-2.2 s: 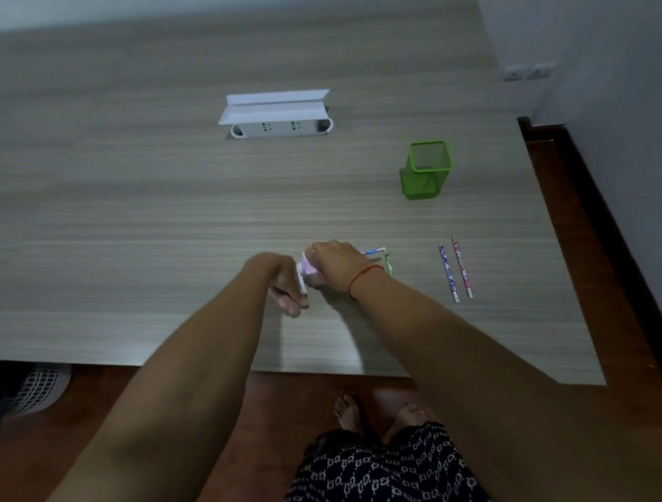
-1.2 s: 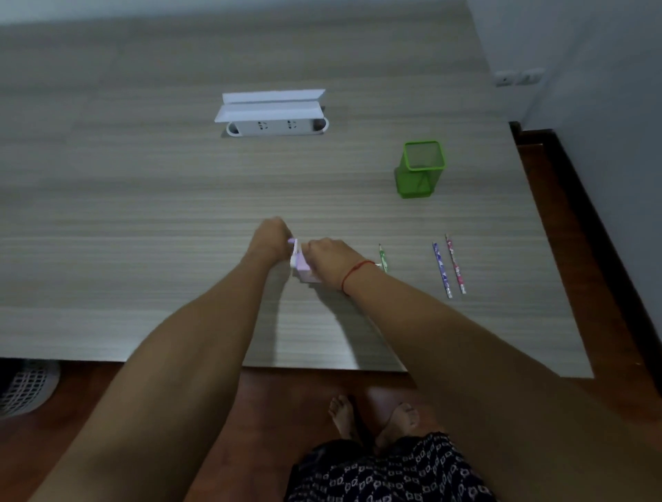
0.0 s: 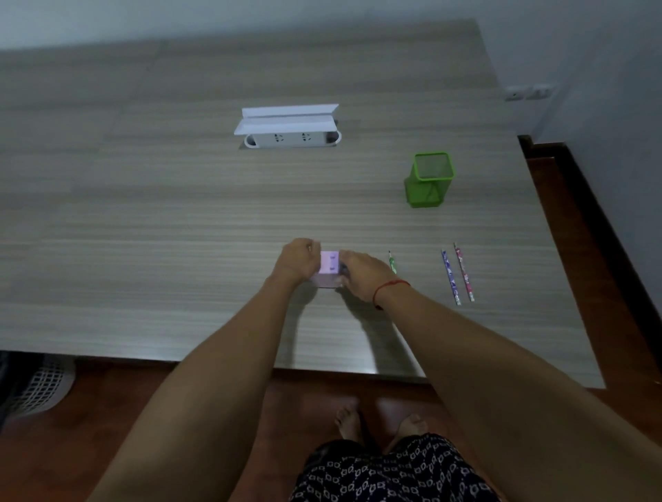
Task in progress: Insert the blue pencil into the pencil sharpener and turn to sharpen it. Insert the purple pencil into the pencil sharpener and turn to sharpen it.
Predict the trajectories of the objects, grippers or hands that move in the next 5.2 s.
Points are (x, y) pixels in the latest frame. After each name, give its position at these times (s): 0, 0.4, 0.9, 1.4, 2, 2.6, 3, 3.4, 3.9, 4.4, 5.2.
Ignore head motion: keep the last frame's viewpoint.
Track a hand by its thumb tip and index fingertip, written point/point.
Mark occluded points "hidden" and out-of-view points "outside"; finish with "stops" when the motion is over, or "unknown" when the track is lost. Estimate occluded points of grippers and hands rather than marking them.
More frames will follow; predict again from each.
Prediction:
lilac hand-crank pencil sharpener: (327, 268) (344, 271) (355, 271) (358, 267) (365, 268) stops
blue patterned pencil: hidden hidden (378, 263) (411, 269) (449, 259) (443, 260) (440, 258) (444, 262) (430, 272) (433, 280) (433, 280)
purple patterned pencil: (451, 277) (451, 277) (451, 277) (451, 277) (451, 277) (451, 277) (451, 277) (451, 277) (451, 277) (453, 262) (440, 260)
left hand: (313, 243)/(312, 256) (334, 242)/(332, 255) (348, 241)/(348, 255) (352, 239)/(353, 252) (354, 242)/(358, 252) (355, 241)/(354, 253) (352, 242)/(352, 262) (353, 243)/(354, 263) (356, 242)/(355, 252) (356, 242)/(355, 252) (353, 244)/(355, 265)
right hand: (340, 277)/(340, 261) (361, 271)/(361, 270) (378, 264)/(376, 263) (410, 268)/(403, 265) (421, 279)/(428, 273) (420, 274)/(420, 274) (417, 273)/(417, 275) (422, 270)/(421, 272) (414, 276)/(415, 277) (460, 270)/(455, 269) (437, 275)/(437, 273)

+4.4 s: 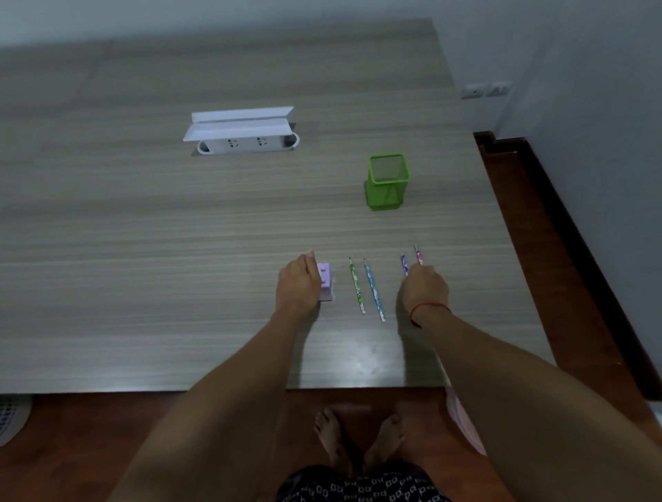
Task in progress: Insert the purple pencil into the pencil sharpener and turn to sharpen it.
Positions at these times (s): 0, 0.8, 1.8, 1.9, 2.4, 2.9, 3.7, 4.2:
lilac hand-crank pencil sharpener: (324, 281) (323, 281) (323, 282) (323, 283) (321, 282) (320, 282) (300, 291) (297, 290)
purple patterned pencil: (407, 269) (392, 270) (365, 291) (363, 291) (346, 280) (330, 277) (345, 279) (345, 287)
left hand: (310, 252)/(312, 262) (308, 255)/(313, 275) (308, 258)/(310, 273) (309, 259)/(311, 272) (303, 260)/(308, 270) (300, 261)/(304, 263) (293, 310)/(285, 307) (281, 271)/(280, 270)
right hand: (419, 274)/(416, 273) (396, 281)/(397, 278) (366, 288)/(366, 288) (364, 287)/(362, 288) (355, 280)/(355, 279) (337, 279)/(340, 279) (313, 286)/(304, 267) (305, 284)/(307, 273)

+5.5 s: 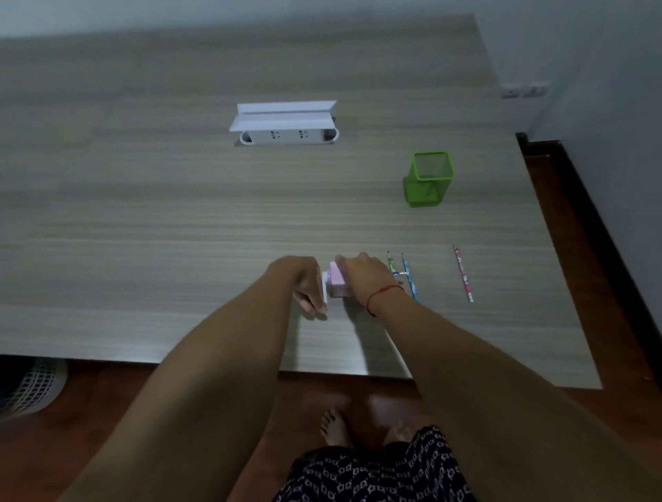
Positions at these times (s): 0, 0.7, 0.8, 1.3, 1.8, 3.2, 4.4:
purple patterned pencil: (398, 274) (399, 276) (398, 277) (384, 270) (383, 265) (384, 273) (379, 269)
left hand: (325, 314)/(320, 311) (313, 255)/(315, 252) (312, 254)/(316, 253) (309, 258)/(309, 253) (324, 312)/(315, 310) (321, 284)/(311, 281) (314, 303)/(309, 300)
right hand: (344, 277)/(342, 262) (354, 280)/(342, 249) (358, 275)/(344, 244) (353, 283)/(337, 254) (331, 297)/(333, 261) (340, 280)/(333, 249) (343, 283)/(329, 248)

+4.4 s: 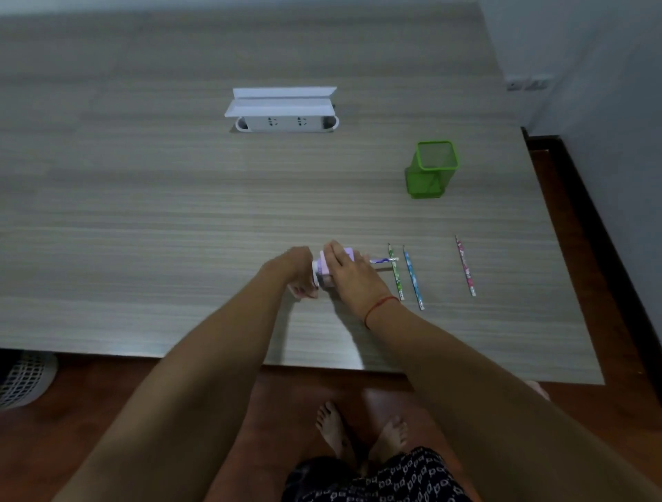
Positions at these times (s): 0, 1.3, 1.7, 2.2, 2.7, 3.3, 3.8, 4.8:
lilac hand-crank pencil sharpener: (331, 266) (325, 261) (324, 260) (325, 260) (324, 262) (319, 261) (317, 261) (313, 264)
left hand: (312, 296)/(308, 293) (309, 247)/(302, 250) (299, 262)/(303, 258) (306, 251)/(302, 252) (296, 293)/(295, 288) (304, 254)/(297, 249) (294, 288)/(287, 285) (292, 264)/(289, 265)
right hand: (344, 275)/(329, 239) (324, 270)/(327, 239) (317, 273)/(323, 236) (324, 269)/(325, 237) (328, 267)/(323, 238) (331, 256)/(324, 239) (322, 263)/(319, 239) (315, 262)/(318, 249)

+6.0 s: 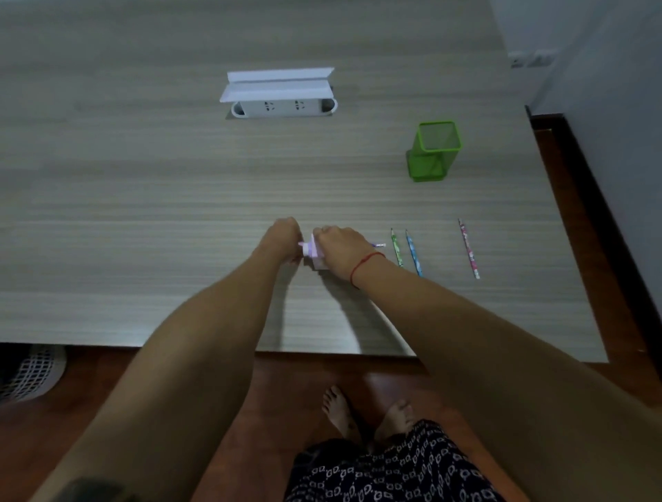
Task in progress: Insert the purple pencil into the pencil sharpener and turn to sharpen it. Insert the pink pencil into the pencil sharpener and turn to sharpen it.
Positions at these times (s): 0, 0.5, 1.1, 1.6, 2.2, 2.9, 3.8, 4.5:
lilac hand-crank pencil sharpener: (317, 250) (312, 252) (314, 242) (334, 244) (339, 248) (368, 249) stops
purple patterned pencil: (376, 245) (367, 246) (364, 246) (361, 245) (391, 247) (522, 243) (507, 251) (507, 251)
pink patterned pencil: (469, 249) (469, 249) (469, 249) (469, 249) (469, 249) (469, 249) (471, 243) (427, 242)
left hand: (293, 255)/(294, 255) (294, 285)/(290, 287) (306, 258)/(306, 247) (325, 218)/(325, 238) (325, 232)/(326, 238) (357, 226)/(355, 233) (358, 226)/(355, 235) (356, 231)/(357, 245)
right hand: (317, 246)/(323, 238) (312, 246)/(318, 241) (310, 254)/(321, 224) (351, 245)/(346, 218) (375, 240)/(370, 240) (448, 252)/(449, 256) (467, 252)/(462, 252) (428, 249)/(429, 248)

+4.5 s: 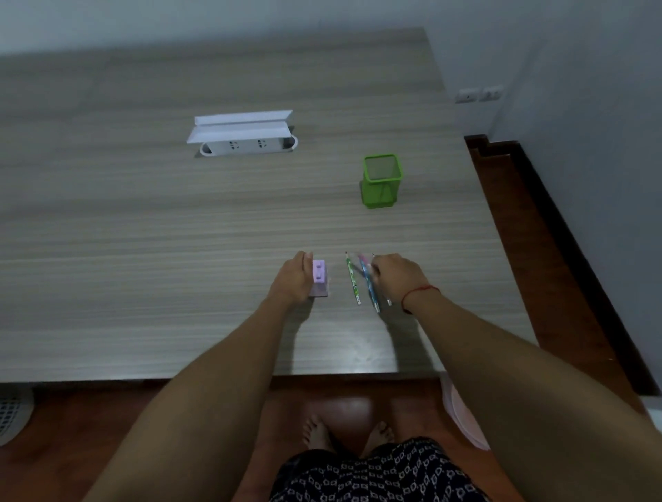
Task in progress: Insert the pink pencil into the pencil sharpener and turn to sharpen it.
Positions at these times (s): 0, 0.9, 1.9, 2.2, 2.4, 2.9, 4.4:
lilac hand-crank pencil sharpener: (318, 276) (317, 284) (311, 286) (307, 285) (303, 287) (293, 291) (285, 285)
pink patterned pencil: (368, 263) (335, 284) (328, 283) (325, 279) (321, 283) (347, 284) (337, 275)
left hand: (306, 256)/(310, 269) (307, 262)/(307, 269) (296, 272)/(298, 276) (289, 263)/(293, 268) (272, 279)/(278, 278) (279, 313)/(283, 309) (270, 276)/(264, 274)
right hand: (374, 270)/(377, 268) (349, 278)/(347, 280) (344, 277)/(343, 278) (342, 270)/(341, 271) (332, 285)/(327, 266) (297, 299)/(290, 266) (284, 282)/(290, 273)

